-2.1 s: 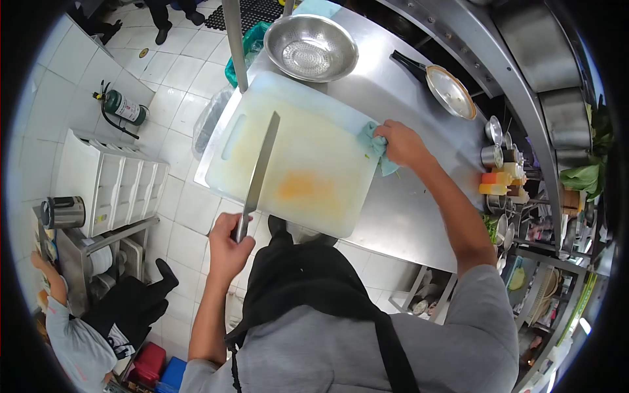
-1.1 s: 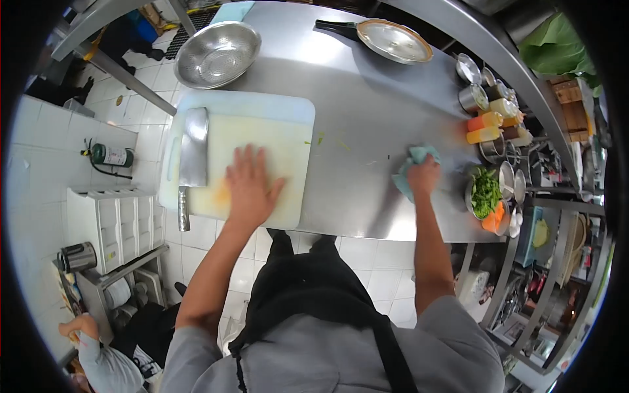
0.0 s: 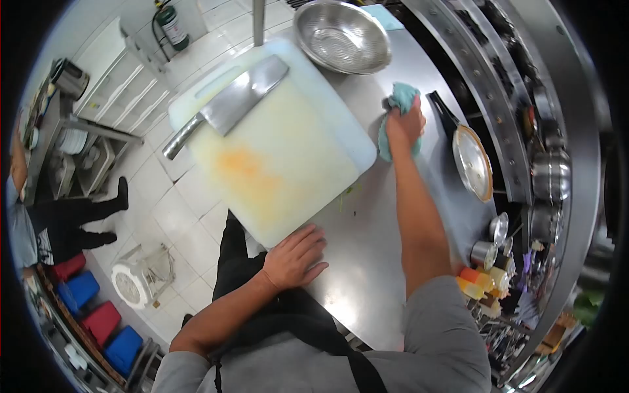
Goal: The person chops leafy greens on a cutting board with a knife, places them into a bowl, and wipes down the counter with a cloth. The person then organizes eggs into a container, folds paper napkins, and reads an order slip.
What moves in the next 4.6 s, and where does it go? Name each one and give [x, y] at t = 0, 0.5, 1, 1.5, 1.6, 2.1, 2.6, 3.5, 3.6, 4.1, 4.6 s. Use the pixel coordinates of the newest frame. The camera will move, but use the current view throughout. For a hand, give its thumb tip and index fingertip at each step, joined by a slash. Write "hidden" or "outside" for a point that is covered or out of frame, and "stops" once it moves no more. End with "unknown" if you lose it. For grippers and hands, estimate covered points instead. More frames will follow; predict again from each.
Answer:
teal wiping cloth: [399, 118] [380, 147] [338, 216] [338, 219] [317, 244] [282, 255] [380, 329] [339, 183] [320, 236] [321, 234] [320, 240]
left hand: [323, 264]/[323, 245] [321, 261]/[325, 245] [316, 270]/[314, 262] [275, 252]/[282, 260] [278, 255]/[293, 265] [267, 245]/[273, 250] [220, 286]/[216, 290] [171, 281]/[171, 282] [174, 270]/[175, 270] [194, 77]/[197, 84] [192, 213]/[187, 208]
right hand: [398, 109]/[415, 97] [387, 148]/[378, 134] [345, 225]/[341, 209] [335, 229]/[328, 214] [309, 255]/[298, 242] [276, 270]/[275, 256] [377, 339]/[390, 331] [332, 213]/[342, 193] [316, 256]/[322, 239] [310, 235]/[327, 224] [319, 245]/[331, 230]

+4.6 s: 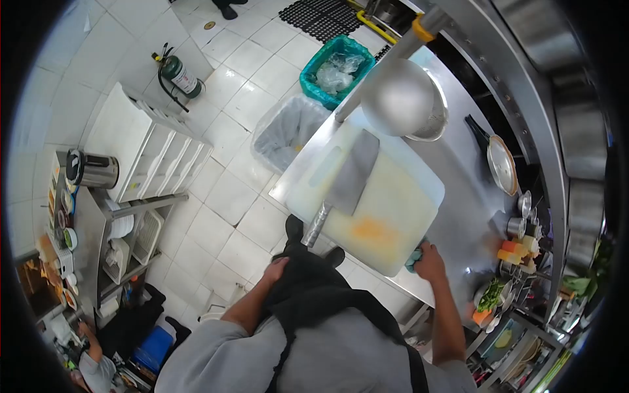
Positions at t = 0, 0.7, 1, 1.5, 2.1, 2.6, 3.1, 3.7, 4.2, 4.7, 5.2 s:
teal wiping cloth: [416, 257] [271, 215] [458, 220] [406, 250] [448, 319] hidden hidden [436, 280] [436, 280] [436, 269] [433, 268]
left hand: [284, 259]/[274, 254] [247, 261]/[246, 259] [236, 274]/[236, 273] [286, 249]/[283, 243] [289, 313]/[283, 309] [449, 374]/[461, 363] outside [423, 289]/[439, 269] [440, 326]/[449, 309] [422, 296]/[430, 275] [421, 296]/[431, 278]
right hand: [417, 262]/[421, 249] [306, 219]/[286, 200] [472, 220]/[471, 205] [406, 271]/[413, 260] [442, 328]/[450, 323] [364, 362]/[363, 362] [426, 335]/[425, 328] [463, 320]/[465, 317] [470, 309]/[469, 311] [481, 322]/[480, 323] [466, 319]/[464, 317]

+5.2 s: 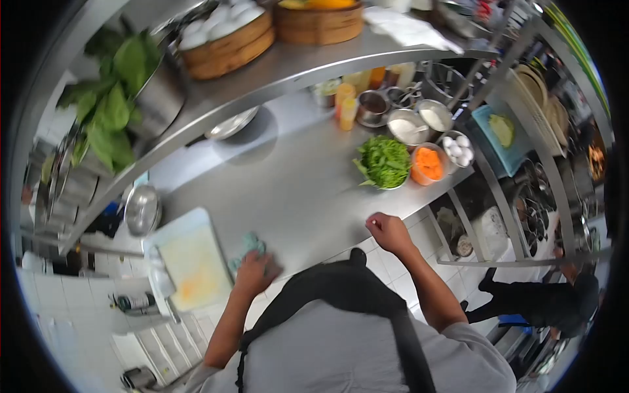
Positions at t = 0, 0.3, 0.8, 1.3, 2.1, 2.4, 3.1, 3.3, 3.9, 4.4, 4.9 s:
teal wiping cloth: [248, 253] [262, 251] [306, 215] [252, 252] [454, 199] [456, 184] [257, 257] [247, 256] stops
left hand: [276, 276]/[269, 255] [269, 256]/[263, 237] [249, 313]/[246, 307] [268, 347]/[265, 343] [321, 333]/[319, 332] [324, 355]/[323, 355] [298, 337]/[298, 337] [285, 331]/[286, 333] [264, 306]/[266, 307] [267, 295]/[269, 296] [270, 290]/[271, 292]
right hand: [368, 223]/[370, 222] [328, 237]/[327, 236] [312, 212]/[313, 191] [254, 271]/[243, 261] [457, 199]/[455, 188] [452, 185]/[457, 174] [271, 258]/[270, 249] [279, 292]/[270, 279] [315, 27]/[315, 4] [380, 13]/outside [395, 24]/[400, 17]

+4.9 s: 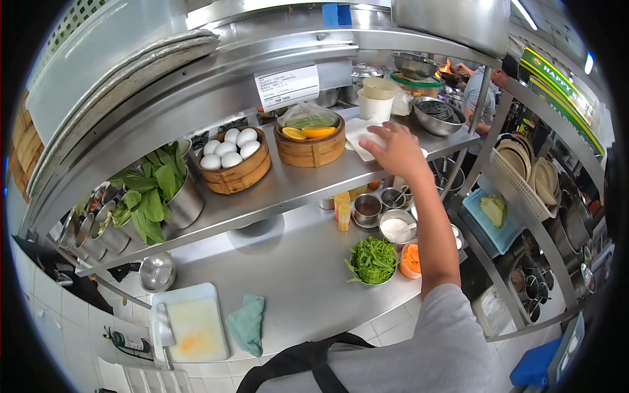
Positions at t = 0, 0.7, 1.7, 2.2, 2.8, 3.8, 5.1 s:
stack of white paper napkins: [371, 139] [378, 129] [279, 295] [273, 308] [250, 307] [242, 307] [381, 275]
left hand: [261, 361]/[263, 363] [254, 373]/[257, 374] [261, 307]/[254, 289] [263, 317]/[230, 291] [239, 313]/[225, 294] [228, 310]/[225, 304] [247, 172]/[232, 157]
right hand: [365, 148]/[373, 136] [385, 133]/[388, 130] [300, 266]/[286, 274] [275, 274]/[259, 290] [261, 276]/[239, 290] [254, 272]/[235, 295] [409, 261]/[384, 257]

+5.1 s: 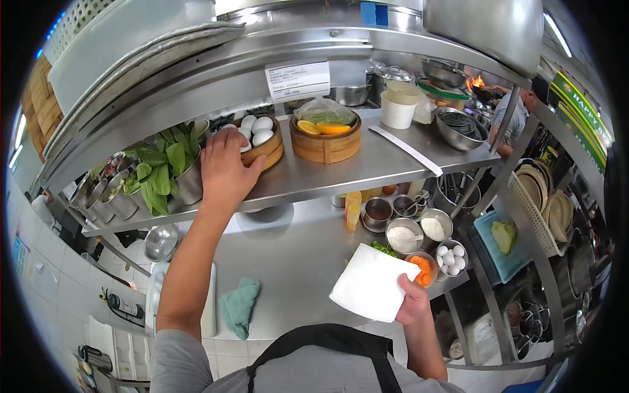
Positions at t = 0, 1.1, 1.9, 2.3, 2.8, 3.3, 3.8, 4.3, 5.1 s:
stack of white paper napkins: [374, 282] [359, 265] [361, 267] [360, 269] [370, 268] [373, 261] [375, 258] [353, 252] [331, 291]
bamboo basket of eggs: [253, 143] [248, 145] [263, 126] [328, 100] [332, 107] [331, 108] [329, 108] [315, 106] [227, 209]
left hand: [257, 159]/[243, 143] [259, 169]/[230, 155] [265, 146]/[237, 136] [325, 121]/[301, 100] [329, 126]/[299, 110] [326, 127]/[298, 107] [324, 126]/[298, 105] [307, 121]/[285, 103] [244, 301]/[213, 274]
right hand: [404, 274]/[380, 264] [383, 255]/[365, 249] [383, 258]/[366, 254] [379, 262]/[364, 255] [392, 261]/[376, 255] [399, 254]/[381, 248] [402, 251]/[383, 244] [359, 271]/[355, 257] [329, 317]/[323, 299]

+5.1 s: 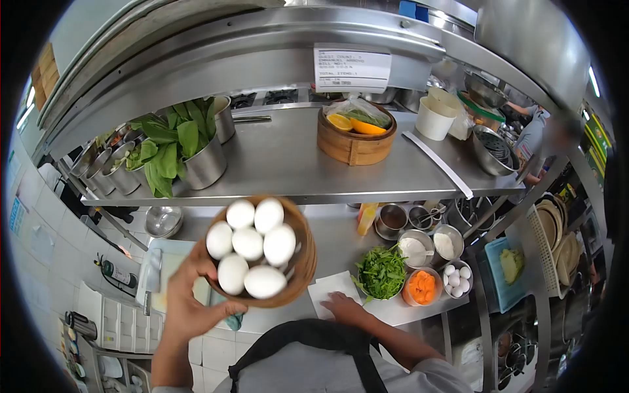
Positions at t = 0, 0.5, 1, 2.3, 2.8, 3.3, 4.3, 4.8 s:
bamboo basket of eggs: [258, 251] [261, 297] stops
plastic bag of green herbs: [361, 112] [360, 110] [404, 103] [268, 262] [227, 306] [231, 317] [261, 291] [236, 346]
large orange half: [368, 128] [368, 128] [368, 128] [368, 128] hidden hidden [281, 279] [281, 298]
small yellow citrus half: [339, 122] [339, 122] [339, 122] [339, 122] [339, 122] [318, 122] [263, 281] [241, 324]
left hand: [248, 310]/[216, 276] [268, 317]/[255, 307] [247, 320]/[233, 306] [244, 256]/[258, 248] [217, 301]/[221, 299] [225, 308]/[229, 306] [244, 292]/[256, 261] [231, 333]/[232, 311]
right hand: [327, 321]/[324, 302] [372, 115]/[380, 104] [402, 83]/[399, 78] [303, 246]/[301, 216] [330, 129]/[327, 109] [327, 133]/[319, 112] [267, 295]/[253, 262] [281, 283]/[275, 286]

